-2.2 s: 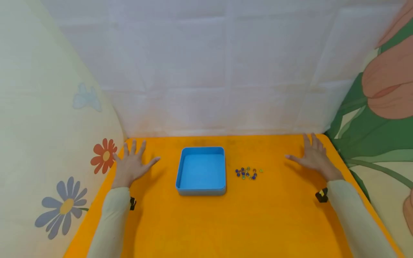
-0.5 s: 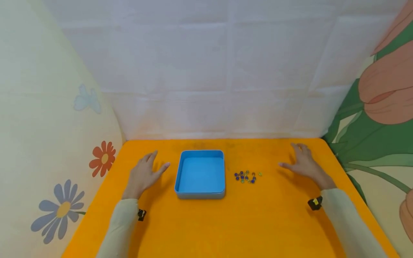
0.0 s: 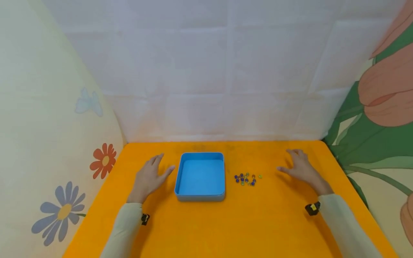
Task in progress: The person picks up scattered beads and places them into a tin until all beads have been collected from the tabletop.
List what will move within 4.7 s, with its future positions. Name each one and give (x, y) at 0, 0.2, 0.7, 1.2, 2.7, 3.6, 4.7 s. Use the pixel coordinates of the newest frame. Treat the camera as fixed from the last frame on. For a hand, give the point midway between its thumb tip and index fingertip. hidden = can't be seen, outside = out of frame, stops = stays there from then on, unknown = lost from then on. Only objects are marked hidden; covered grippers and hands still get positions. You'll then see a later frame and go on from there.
left hand: (161, 161) (163, 162) (168, 165) (174, 170) (183, 177) stops
right hand: (275, 159) (273, 162) (267, 168) (263, 172) (254, 179) stops

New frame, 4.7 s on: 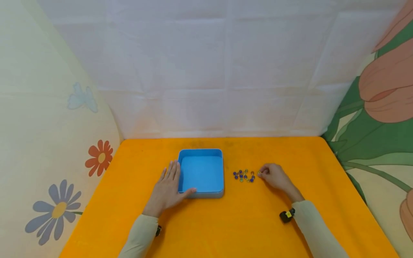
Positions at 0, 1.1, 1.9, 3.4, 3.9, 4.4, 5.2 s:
light green glass bead: (259, 173) (255, 169) (247, 165) (232, 159) (226, 158) (220, 156) (213, 155)
right hand: (252, 174) (247, 170) (240, 165) (224, 161) (219, 160) (212, 158) (206, 156)

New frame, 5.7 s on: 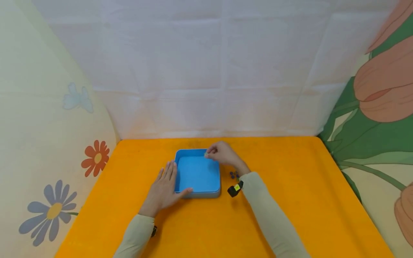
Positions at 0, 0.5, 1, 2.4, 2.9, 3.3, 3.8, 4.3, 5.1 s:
light green glass bead: (206, 154) (202, 153) (198, 152) (193, 154) (194, 153) (187, 173) stops
right hand: (198, 156) (194, 154) (190, 154) (184, 157) (184, 156) (185, 156) (187, 155) (195, 155) (204, 161)

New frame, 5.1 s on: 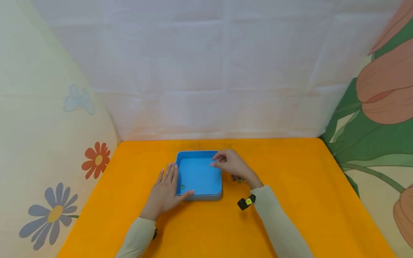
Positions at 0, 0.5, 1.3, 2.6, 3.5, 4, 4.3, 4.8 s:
right hand: (205, 163) (223, 168) (241, 179) (245, 180) stops

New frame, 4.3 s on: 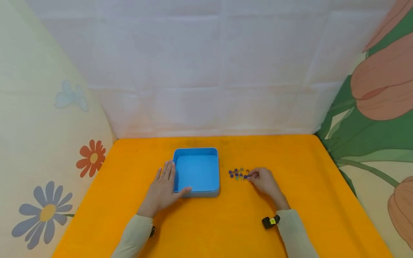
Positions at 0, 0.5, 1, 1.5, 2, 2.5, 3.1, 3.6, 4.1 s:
dark blue glass bead: (248, 176) (249, 176) (249, 176) (249, 175) (248, 173) (245, 172) (234, 171) (231, 170) (227, 168)
right hand: (242, 178) (241, 178) (241, 178) (242, 177) (240, 176) (236, 175) (226, 173) (223, 172) (219, 171)

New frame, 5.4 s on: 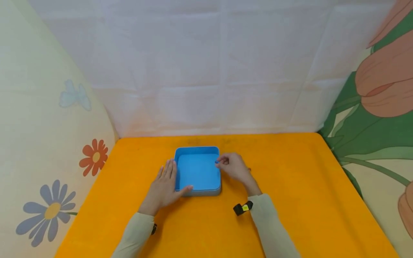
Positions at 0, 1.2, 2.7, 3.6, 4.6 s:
dark blue glass bead: (217, 162) (207, 158) (201, 153) (198, 151) (194, 152)
right hand: (209, 164) (200, 159) (193, 155) (190, 153) (187, 153)

